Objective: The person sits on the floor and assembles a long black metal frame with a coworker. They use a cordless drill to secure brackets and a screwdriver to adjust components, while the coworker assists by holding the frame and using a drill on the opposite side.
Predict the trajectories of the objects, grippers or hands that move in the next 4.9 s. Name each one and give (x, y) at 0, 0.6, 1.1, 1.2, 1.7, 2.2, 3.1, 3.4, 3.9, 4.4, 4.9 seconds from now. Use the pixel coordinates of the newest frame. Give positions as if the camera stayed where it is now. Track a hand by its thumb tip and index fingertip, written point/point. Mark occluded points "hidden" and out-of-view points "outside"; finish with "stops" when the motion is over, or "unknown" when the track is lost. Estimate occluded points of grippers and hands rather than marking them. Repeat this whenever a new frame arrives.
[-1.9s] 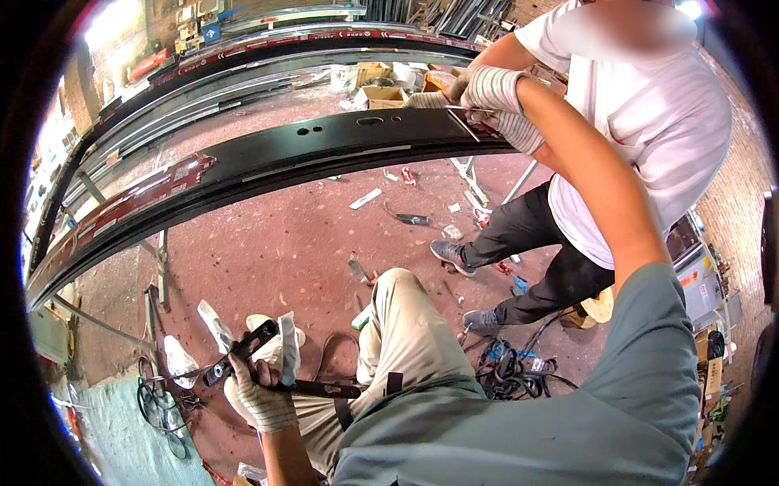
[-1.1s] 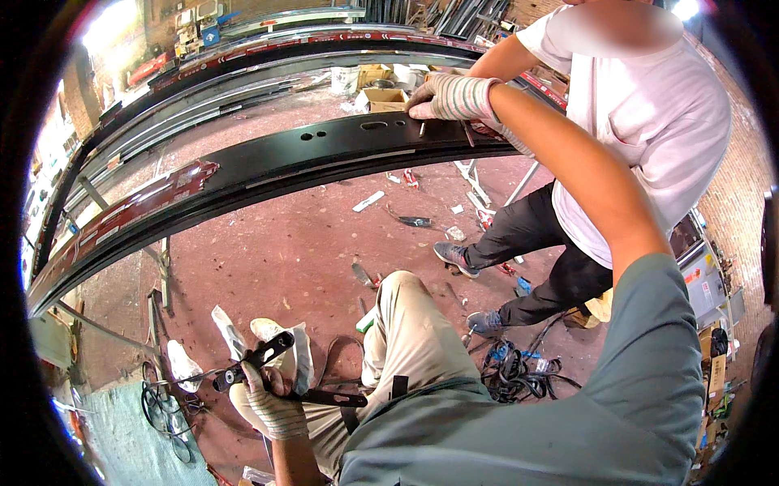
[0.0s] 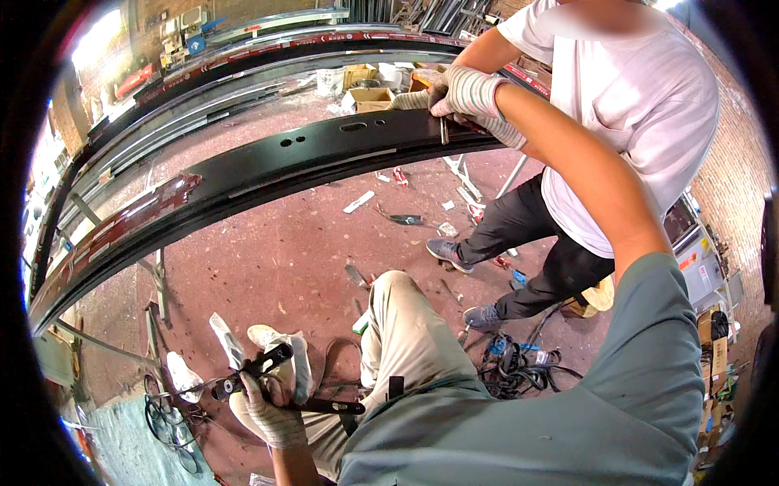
black door handle with backplate and wrapped lever: (252, 371) (252, 374) (252, 375) (251, 377) (261, 373) (263, 372) (264, 373) (266, 372) (266, 374) (274, 356) (281, 325)
black door handle with backplate and wrapped lever: (319, 405) (318, 407) (318, 409) (317, 410) (324, 408) (326, 408) (326, 409) (327, 408) (327, 409) (330, 396) (314, 357)
left hand: (242, 374)/(264, 381) (240, 378)/(263, 386) (239, 381)/(260, 374) (237, 383)/(257, 379) (250, 375)/(266, 381) (254, 375)/(268, 365) (256, 378)/(270, 370) (254, 376)/(273, 372) (255, 378)/(270, 375) (266, 360)/(281, 355) (271, 326)/(285, 335)
right hand: (433, 113)/(435, 111) (423, 110)/(420, 96) (438, 78)/(431, 73) (444, 88)/(435, 79) (461, 153)/(441, 94) (462, 154)/(439, 88) (455, 155)/(433, 89) (455, 157)/(435, 90) (461, 155)/(451, 85) (363, 385)/(350, 369) (325, 376)/(313, 368)

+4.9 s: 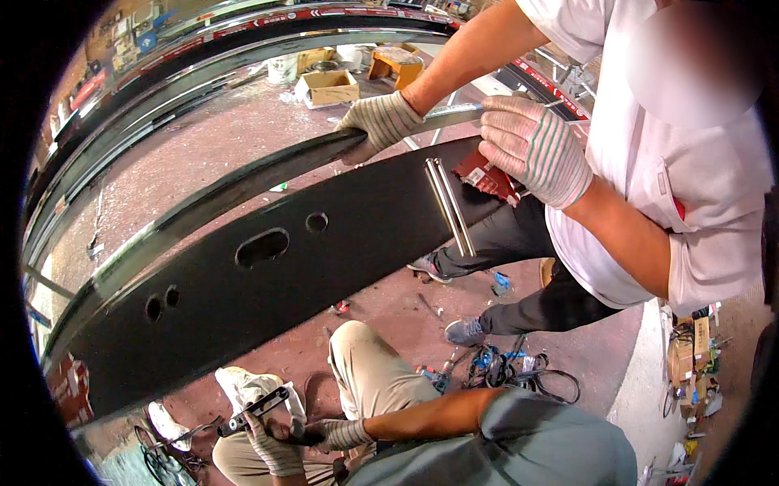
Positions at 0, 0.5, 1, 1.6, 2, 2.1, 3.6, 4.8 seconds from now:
black door handle with backplate and wrapped lever: (254, 411) hidden hidden (264, 380) (256, 395) (250, 398) (230, 440) (253, 485)
black door handle with backplate and wrapped lever: (298, 436) (309, 410) (311, 409) (314, 407) (311, 419) (309, 425) (241, 440) hidden
square metal spindle: hidden hidden hidden hidden hidden hidden (325, 326) outside
left hand: (244, 414)/(262, 420) (257, 373)/(270, 375) (266, 371)/(280, 389) (262, 374)/(272, 373) (251, 395)/(257, 387) (246, 398)/(254, 394) (222, 410)/(231, 415) outside/(284, 474)
right hand: (314, 451)/(299, 442) (309, 427)/(300, 416) (310, 421)/(302, 414) (319, 413)/(312, 410) (326, 421)/(318, 412) (327, 410)/(324, 402) (318, 326)/(318, 320) outside

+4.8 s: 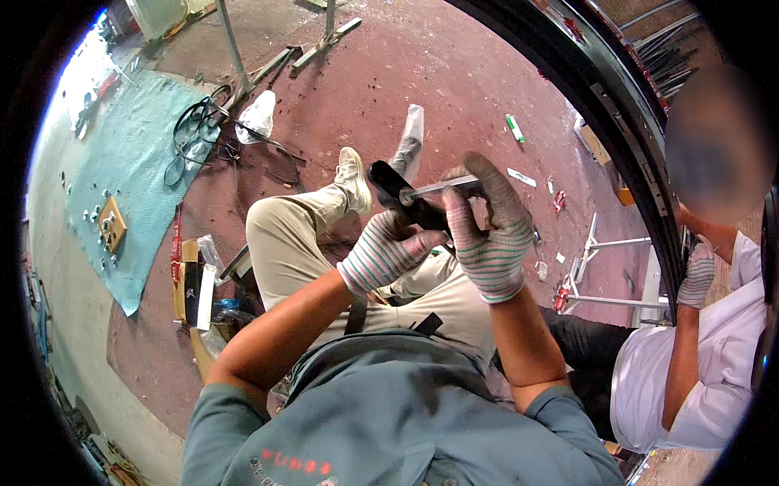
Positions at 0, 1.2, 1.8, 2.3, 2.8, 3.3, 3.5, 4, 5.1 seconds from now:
black door handle with backplate and wrapped lever: (404, 194) (425, 181) (496, 183) (521, 234) (531, 245) (521, 241) (520, 236) (528, 215) (577, 186)
black door handle with backplate and wrapped lever: hidden (431, 260) (487, 280) (549, 289) (555, 298) (545, 293) (548, 292) (578, 307) (610, 307)
square metal spindle: (441, 186) (361, 120) (473, 132) (504, 201) (522, 217) (511, 217) (511, 212) (534, 187) (587, 160)
left hand: (438, 235)/(441, 223) (425, 182)/(431, 184) (506, 191)/(500, 184) (525, 242)/(526, 237) (533, 254)/(526, 254) (515, 231)/(516, 230) (512, 224)/(515, 220) (523, 203)/(517, 205) (582, 174)/(572, 181)
right hand: (452, 195)/(462, 157) (433, 283)/(467, 230) (476, 280)/(478, 266) (557, 268)/(550, 262) (570, 279)/(556, 274) (562, 267)/(545, 264) (565, 267)/(544, 270) (584, 283)/(576, 282) (638, 296)/(611, 288)

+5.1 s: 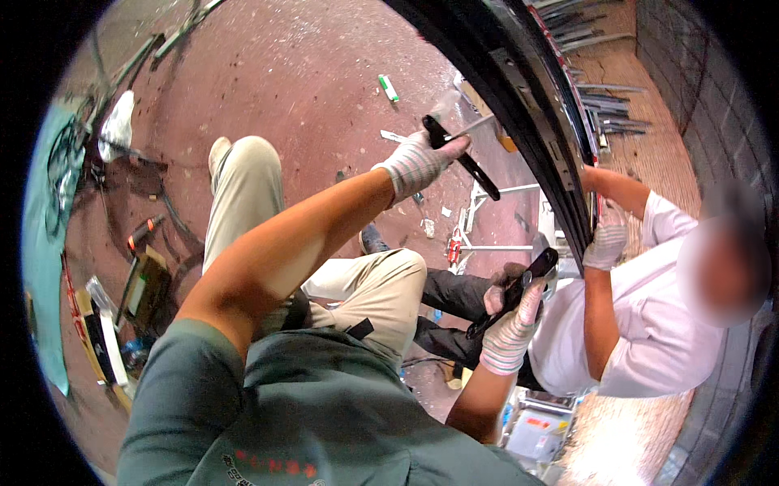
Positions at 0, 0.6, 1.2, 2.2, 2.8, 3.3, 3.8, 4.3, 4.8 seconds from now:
black door handle with backplate and wrapped lever: (460, 157) (462, 153) (460, 146) (485, 136) (475, 133) (487, 138) (521, 137) (509, 134) (509, 139)
black door handle with backplate and wrapped lever: (514, 293) (497, 298) (482, 301) (445, 304) (434, 308) (434, 305) (431, 299) (624, 218) (557, 94)
square metal spindle: (472, 126) (472, 126) (465, 122) hidden hidden hidden (544, 84) (536, 85) hidden
left hand: (466, 143)/(454, 150) (464, 141)/(452, 142) (460, 133)/(451, 134) (478, 127)/(475, 106) (493, 101)/(464, 103) (497, 105)/(479, 101) (525, 116)/(523, 110) (542, 105)/(523, 101) (532, 105)/(517, 106)
right hand: (546, 283)/(512, 270) (522, 288)/(488, 281) (503, 285)/(472, 286) (456, 285)/(437, 281) (443, 288)/(422, 291) (442, 288)/(421, 293) (434, 287)/(417, 291) (622, 232)/(611, 201) (556, 96)/(552, 80)

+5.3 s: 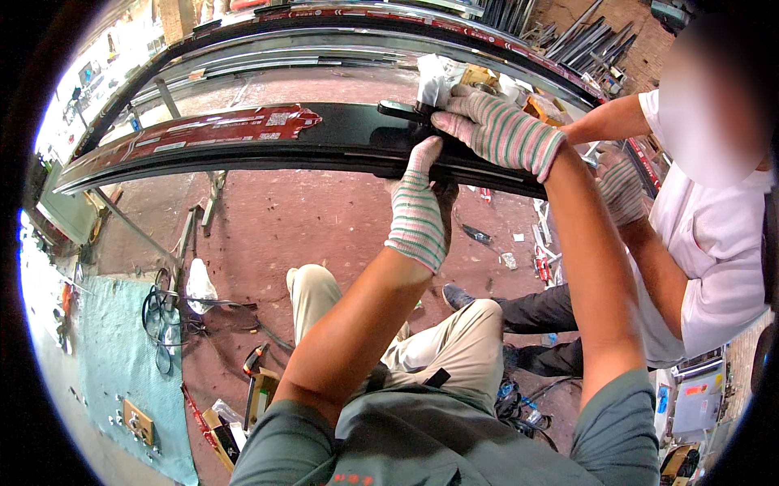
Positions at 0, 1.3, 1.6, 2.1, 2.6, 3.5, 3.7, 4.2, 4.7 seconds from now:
black door handle with backplate and wrapped lever: (436, 120) (449, 129) (467, 132) (469, 132) (466, 131) stops
long silver screw: (570, 176) (570, 176) (570, 176) (570, 176) (570, 176) (569, 182) (562, 166) (549, 168) hidden
left hand: (425, 142)/(432, 147) (426, 138)/(434, 139) (438, 124)/(444, 124) (433, 119)/(436, 127) (437, 123)/(428, 135) (436, 122)/(429, 135) (437, 122)/(427, 134) (428, 121)/(429, 134) (435, 124)/(433, 136)
right hand: (435, 121)/(431, 106) (460, 139)/(460, 116) (458, 172)/(471, 124) (621, 178)/(624, 162) (562, 213)/(587, 148) (561, 202)/(571, 174) (562, 200)/(567, 178) (564, 198)/(564, 185) (566, 137)/(577, 89)

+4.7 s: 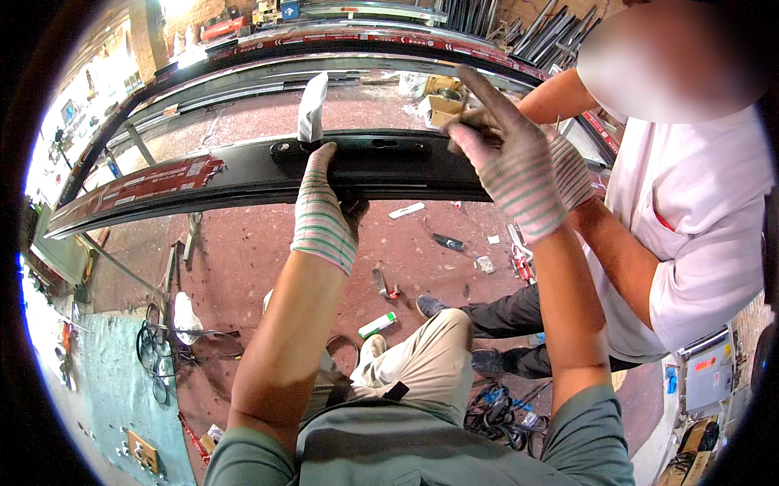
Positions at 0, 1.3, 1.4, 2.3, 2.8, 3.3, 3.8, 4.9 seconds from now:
black door handle with backplate and wrapped lever: hidden hidden hidden (347, 202) (355, 190) (362, 173) (358, 172) (369, 174)
black door handle with backplate and wrapped lever: (351, 147) (346, 144) (347, 144) (335, 152) (335, 152) hidden hidden hidden
left hand: (332, 146)/(338, 157) (333, 147)/(338, 162) (336, 146)/(340, 161) (364, 199)/(362, 189) (389, 195)/(389, 183) (377, 194)/(386, 185) (373, 197)/(381, 194) (384, 198)/(385, 183)
right hand: (456, 129)/(459, 72) (429, 143)/(423, 136) (429, 149)/(423, 140) (434, 152)/(430, 138) (443, 146)/(446, 134) (451, 144)/(460, 121) (444, 142)/(465, 118) (457, 143)/(464, 129)

